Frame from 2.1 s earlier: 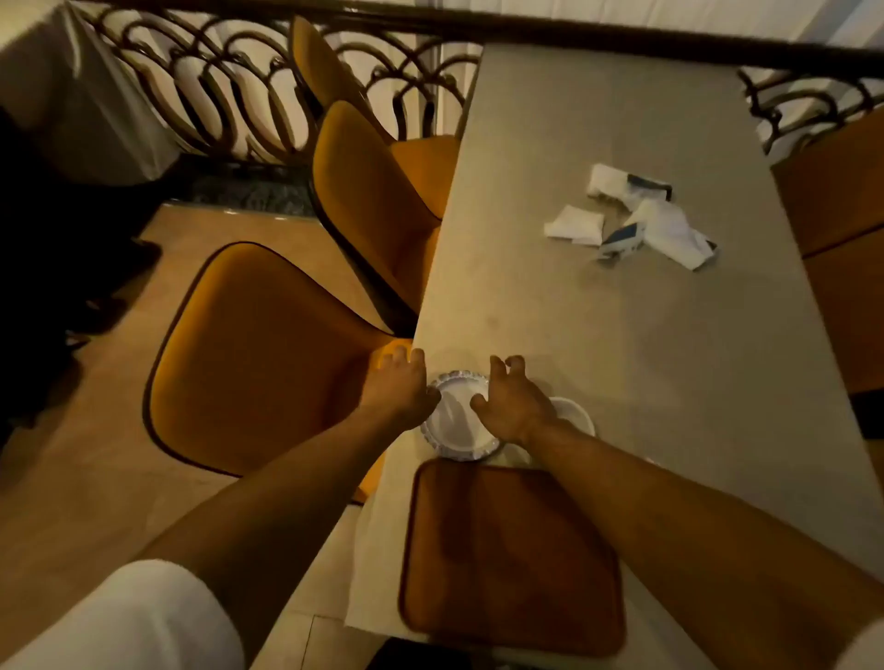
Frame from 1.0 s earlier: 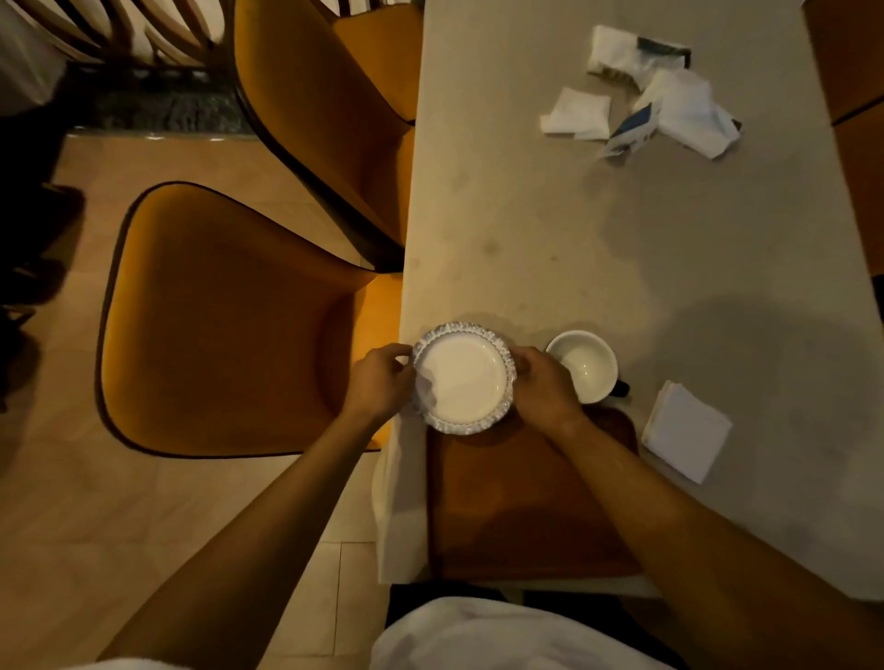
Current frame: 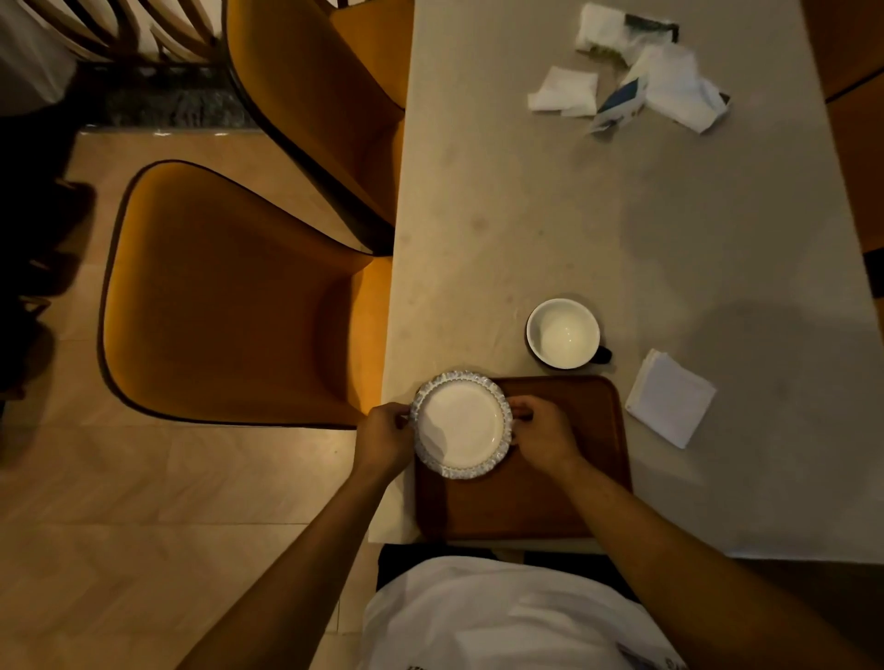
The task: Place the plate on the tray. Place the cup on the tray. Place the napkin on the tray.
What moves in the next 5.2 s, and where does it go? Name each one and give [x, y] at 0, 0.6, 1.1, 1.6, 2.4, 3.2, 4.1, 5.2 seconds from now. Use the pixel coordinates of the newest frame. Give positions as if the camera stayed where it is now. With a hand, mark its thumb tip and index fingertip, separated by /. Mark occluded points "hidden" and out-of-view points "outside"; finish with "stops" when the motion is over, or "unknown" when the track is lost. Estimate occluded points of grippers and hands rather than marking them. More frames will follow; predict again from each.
cup with white inside and black handle: [562, 334] [562, 334] [562, 334] [562, 333] [580, 394] [579, 405] [588, 401] [588, 401]
left hand: [409, 422]/[417, 412] [405, 421]/[410, 408] [495, 314]/[498, 330] [534, 278]/[552, 309] [522, 351]/[552, 377] [516, 364]/[556, 385] [513, 364]/[544, 392] [670, 353]/[635, 350]
right hand: [514, 424]/[503, 408] [507, 425]/[500, 410] [627, 348]/[626, 340] [610, 314]/[589, 317] [635, 356]/[595, 364] [614, 390]/[604, 380] [681, 385]/[636, 402] [702, 406]/[684, 415]

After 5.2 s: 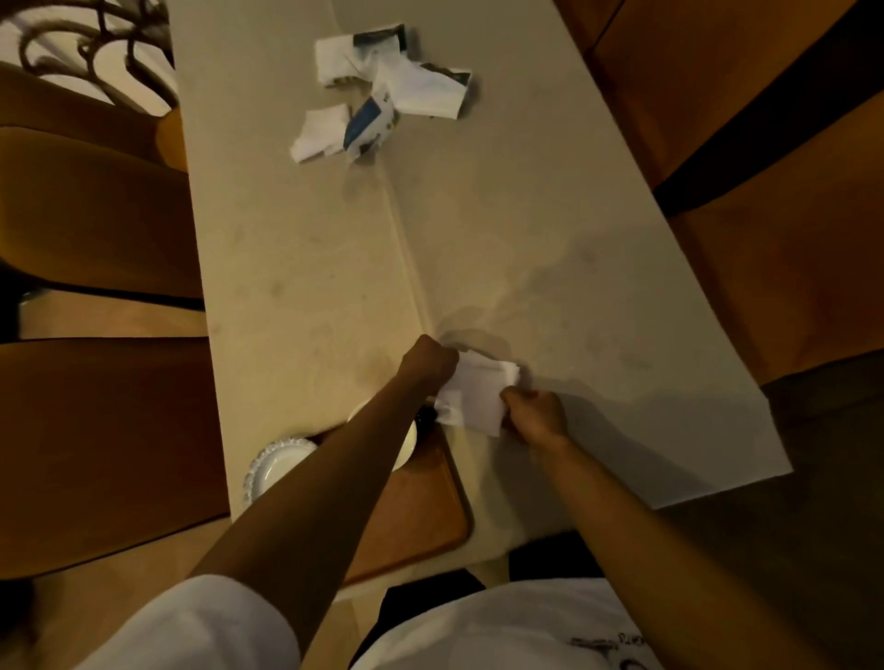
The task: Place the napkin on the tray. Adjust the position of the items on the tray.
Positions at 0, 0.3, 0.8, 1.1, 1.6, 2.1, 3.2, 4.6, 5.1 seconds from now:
white plate with patterned rim: [282, 477] [282, 477] [282, 477] [282, 477] [282, 477] [282, 477] [282, 477] [287, 493] [295, 524]
folded white napkin: [477, 392] [476, 378] [380, 445] [361, 533] [401, 518] stops
left hand: [457, 354]/[442, 356] [458, 350]/[450, 351] [339, 452]/[358, 437] [319, 539]/[331, 520] [364, 530]/[371, 516] [369, 539]/[363, 505] [384, 548]/[368, 496] [241, 529]/[243, 497] [251, 559]/[249, 531]
right hand: [502, 394]/[501, 404] [501, 379]/[495, 381] [410, 440]/[398, 431] [391, 514]/[393, 504] [440, 512]/[429, 504] [453, 495]/[447, 480] [434, 523]/[428, 474] [330, 494]/[317, 456] [341, 526]/[326, 484]

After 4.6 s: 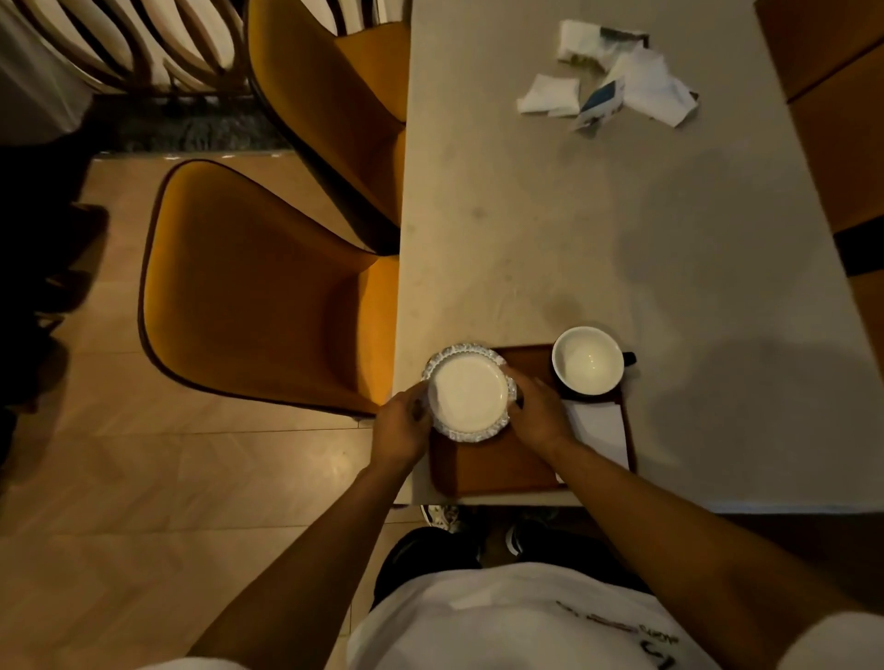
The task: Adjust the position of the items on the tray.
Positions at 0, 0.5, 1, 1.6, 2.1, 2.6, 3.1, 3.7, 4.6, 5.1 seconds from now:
white plate with patterned rim: [468, 392] [472, 424] [472, 448] [473, 455] [494, 444] stops
cup with white inside and black handle: [588, 361] [588, 361] [588, 361] [588, 361] [588, 361] [588, 361] [575, 362] [530, 369] stops
left hand: [427, 409]/[431, 381] [433, 438]/[431, 413] [433, 458]/[431, 433] [433, 467]/[433, 439] [475, 400]/[477, 403] [565, 376]/[559, 346] [553, 382]/[548, 346] [507, 388]/[504, 351] [523, 401]/[529, 380] [594, 468]/[609, 432]
right hand: [513, 404]/[503, 368] [517, 436]/[506, 396] [514, 458]/[509, 419] [513, 463]/[507, 422] [604, 398]/[602, 385] [630, 356]/[612, 343] [611, 360]/[594, 345] [566, 364]/[549, 349] [621, 406]/[614, 389] [593, 459]/[619, 421]

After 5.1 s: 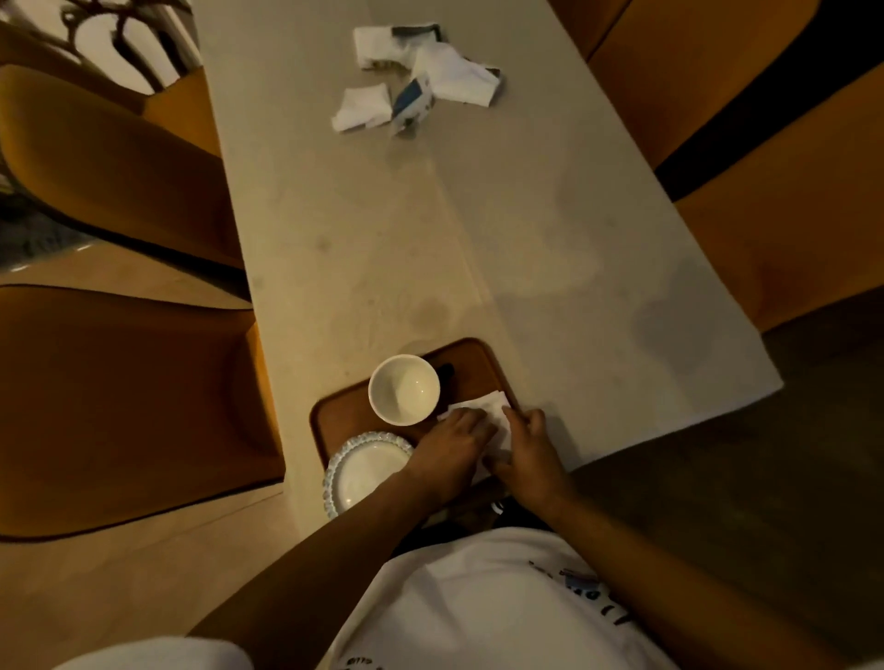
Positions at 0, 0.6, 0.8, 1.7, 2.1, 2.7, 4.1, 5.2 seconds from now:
white plate with patterned rim: [370, 478] [370, 478] [370, 478] [370, 478] [370, 478] [370, 478] [365, 494] [380, 514]
folded white napkin: [483, 428] [482, 427] [482, 426] [476, 425] [471, 426] [471, 428] [463, 433] [462, 436]
left hand: [488, 463]/[495, 422] [488, 467]/[491, 428] [483, 470]/[488, 429] [478, 465]/[477, 409] [480, 470]/[463, 418] [481, 467]/[462, 420] [420, 485]/[398, 445] [413, 468]/[402, 452]
right hand: [487, 453]/[503, 406] [479, 453]/[499, 407] [479, 454]/[496, 405] [473, 472]/[484, 398] [476, 474]/[472, 395] [485, 476]/[469, 397] [475, 454]/[478, 413] [478, 460]/[476, 431]

